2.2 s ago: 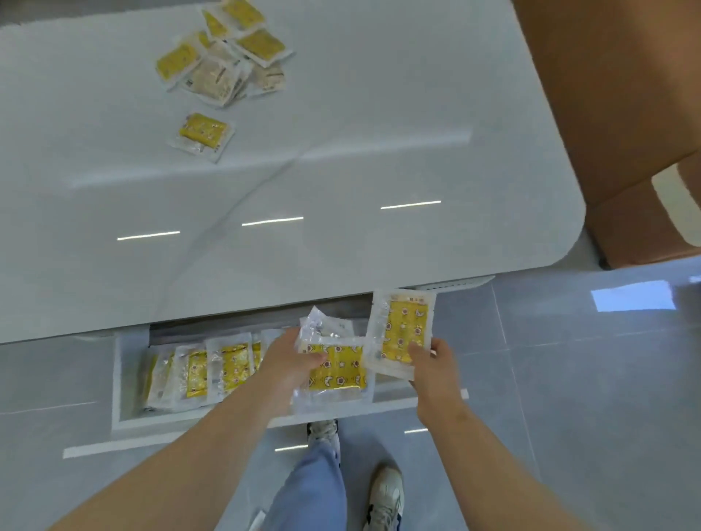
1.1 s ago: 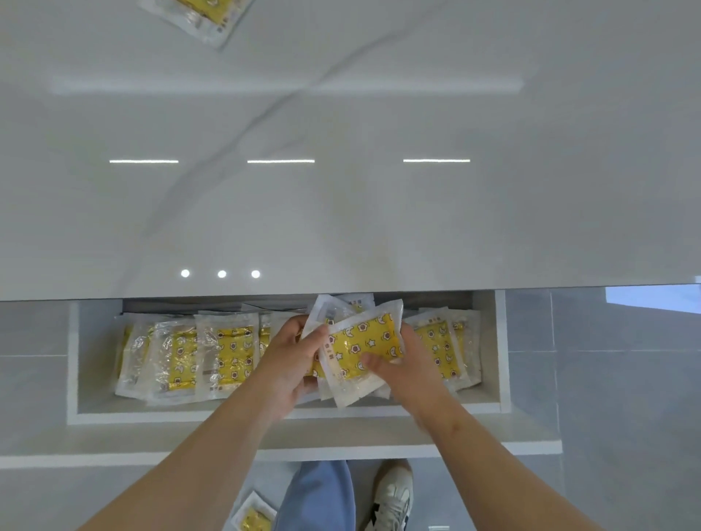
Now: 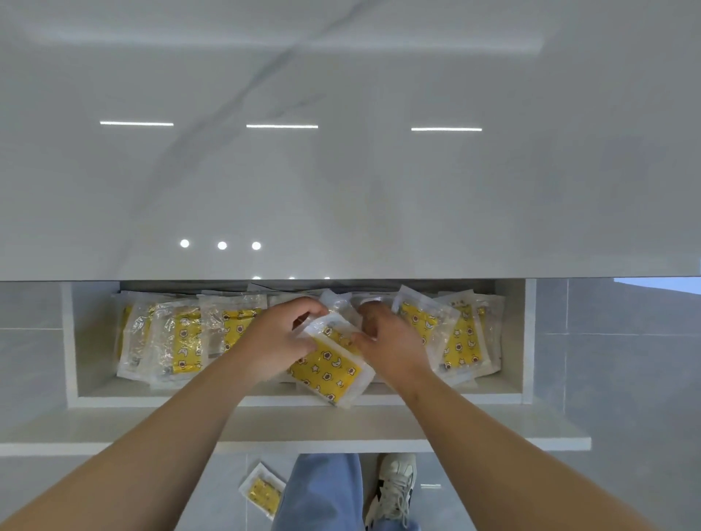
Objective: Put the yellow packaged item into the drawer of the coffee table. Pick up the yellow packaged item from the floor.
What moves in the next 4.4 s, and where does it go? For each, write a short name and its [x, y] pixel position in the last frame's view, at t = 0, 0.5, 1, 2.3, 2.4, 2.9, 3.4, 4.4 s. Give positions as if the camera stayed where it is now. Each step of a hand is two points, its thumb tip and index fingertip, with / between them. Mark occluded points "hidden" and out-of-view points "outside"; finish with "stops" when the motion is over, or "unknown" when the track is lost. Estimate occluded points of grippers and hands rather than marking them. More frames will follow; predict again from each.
yellow packet in clear wrapper: [328, 367] [321, 344] [346, 344] [351, 341] stops
yellow packet in clear wrapper: [298, 330] [268, 341] [256, 339] [270, 339] stops
yellow packet in clear wrapper: [264, 493] [264, 493] [264, 493] [264, 493] [264, 493] [264, 493] [262, 499] outside
left hand: [316, 337]/[332, 312] [290, 317]/[280, 290] [262, 305]/[263, 290] [271, 392]/[275, 343] [257, 418]/[257, 380] outside outside/[196, 525] outside
right hand: [351, 330]/[353, 312] [390, 340]/[388, 299] [352, 318]/[353, 316] [343, 372]/[346, 321] [341, 404]/[341, 357] outside outside/[255, 525] outside

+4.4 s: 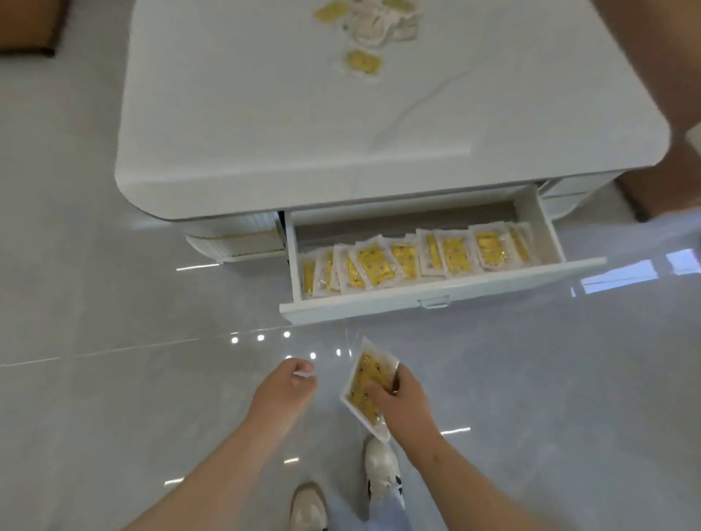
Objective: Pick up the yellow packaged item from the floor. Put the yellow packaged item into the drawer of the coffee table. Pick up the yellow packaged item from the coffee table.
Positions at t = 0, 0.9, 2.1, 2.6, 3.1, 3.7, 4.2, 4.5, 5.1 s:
bunch of yellow packets: [356, 20] [356, 20] [356, 20] [356, 20] [346, 29] [285, 31] [269, 21] [260, 36] [247, 39]
pair of yellow packets: hidden outside outside outside outside outside [279, 3] outside [284, 4]
left hand: [312, 380]/[317, 374] [217, 104]/[225, 105] outside outside outside outside outside outside outside
right hand: [367, 385]/[375, 382] [282, 115]/[281, 118] outside outside [348, 4]/[384, 17] [266, 16]/[294, 6] [283, 9]/[288, 14] [266, 26]/[261, 27] [244, 36]/[237, 35]

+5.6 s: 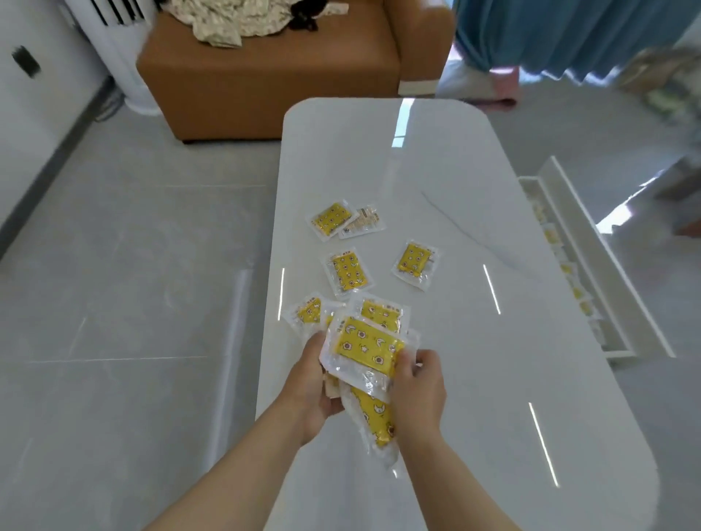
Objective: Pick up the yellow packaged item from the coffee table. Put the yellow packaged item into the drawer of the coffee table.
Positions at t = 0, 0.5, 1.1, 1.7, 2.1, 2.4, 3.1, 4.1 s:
bunch of yellow packets: [368, 353] [473, 479] hidden outside outside outside [654, 58] [537, 207]
left hand: [331, 324]/[358, 331] [452, 451]/[406, 389] unknown
right hand: [412, 347]/[405, 360] [615, 526]/outside unknown

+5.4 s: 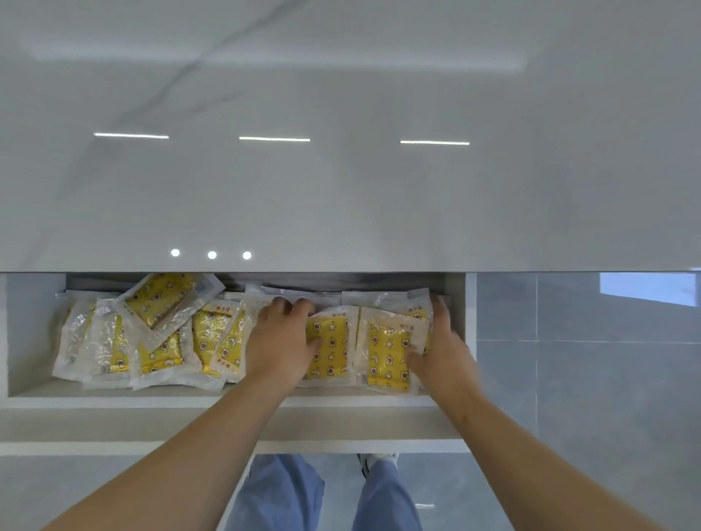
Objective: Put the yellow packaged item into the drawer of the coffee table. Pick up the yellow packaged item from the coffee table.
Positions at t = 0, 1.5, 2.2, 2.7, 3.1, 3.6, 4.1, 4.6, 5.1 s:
bunch of yellow packets: [356, 346] [367, 334] [367, 334] [367, 334] [367, 334] [367, 334] [367, 334] hidden hidden
left hand: [320, 331]/[313, 301] [184, 351]/[197, 307] [183, 337]/[178, 282] [100, 349]/[117, 305] outside unknown
right hand: [405, 349]/[428, 292] [244, 353]/[237, 293] [221, 358]/[219, 290] [161, 362]/[192, 304] outside unknown

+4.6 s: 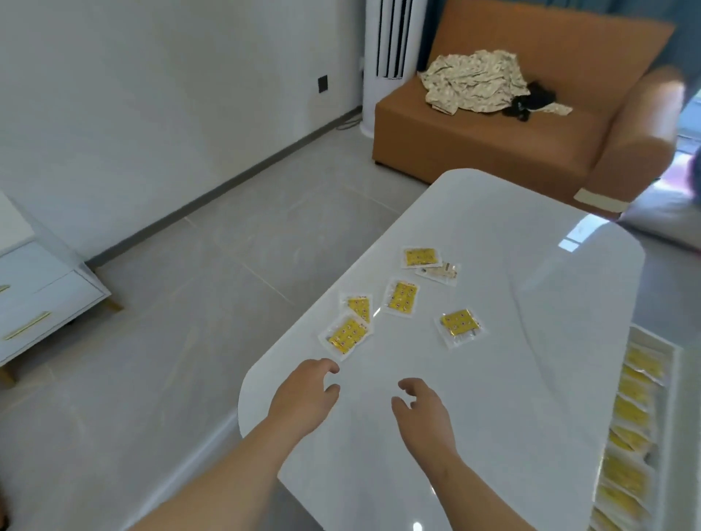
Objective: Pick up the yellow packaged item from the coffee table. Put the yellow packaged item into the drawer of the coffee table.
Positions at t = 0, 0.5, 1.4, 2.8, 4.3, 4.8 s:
pair of yellow packets: [350, 325] [350, 325] [355, 314] [338, 300] outside outside
yellow packet in clear wrapper: [460, 324] [460, 324] [435, 309] [407, 296] outside outside
yellow packet in clear wrapper: [402, 297] [402, 297] [402, 297] [392, 301] outside outside
left hand: [337, 376]/[338, 360] [341, 325]/[342, 313] [372, 304]/[365, 274] [330, 276]/[328, 279] outside outside
right hand: [396, 397]/[397, 379] [397, 350]/[404, 342] [426, 311]/[442, 299] [405, 293]/[409, 296] outside outside

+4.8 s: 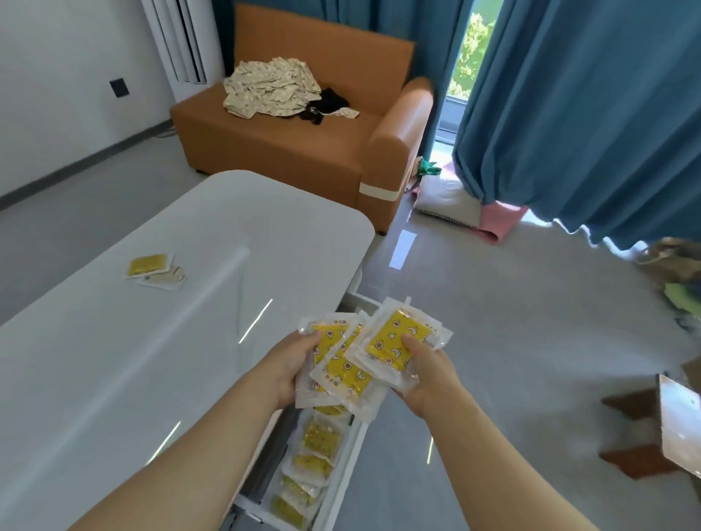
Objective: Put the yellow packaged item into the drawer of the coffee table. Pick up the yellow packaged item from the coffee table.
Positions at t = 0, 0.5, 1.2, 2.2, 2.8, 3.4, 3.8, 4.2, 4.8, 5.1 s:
pair of yellow packets: [326, 356] [301, 409] [304, 501] [319, 481] [308, 479] [308, 479] hidden hidden hidden hidden
yellow packet in clear wrapper: [399, 342] [331, 330] [320, 409] [335, 405] [329, 399] hidden hidden hidden hidden hidden
yellow packet in clear wrapper: [350, 368] [326, 372] [313, 427] [322, 423] [322, 423] hidden hidden hidden hidden hidden
left hand: [323, 334]/[338, 339] [292, 365]/[286, 376] [274, 484]/[272, 484] [311, 468]/[280, 457] [309, 439]/[284, 430] [163, 423]/[151, 418] [43, 436]/[50, 419] outside/[6, 378] [88, 300]/[103, 289] [131, 286]/[145, 261]
right hand: [396, 340]/[401, 336] [325, 324]/[328, 323] [316, 407]/[312, 410] [334, 400]/[335, 398] [332, 400]/[325, 376] [215, 409]/[221, 390] [119, 425]/[142, 400] [116, 379]/[137, 364] [136, 320]/[158, 311] [150, 329]/[175, 309]

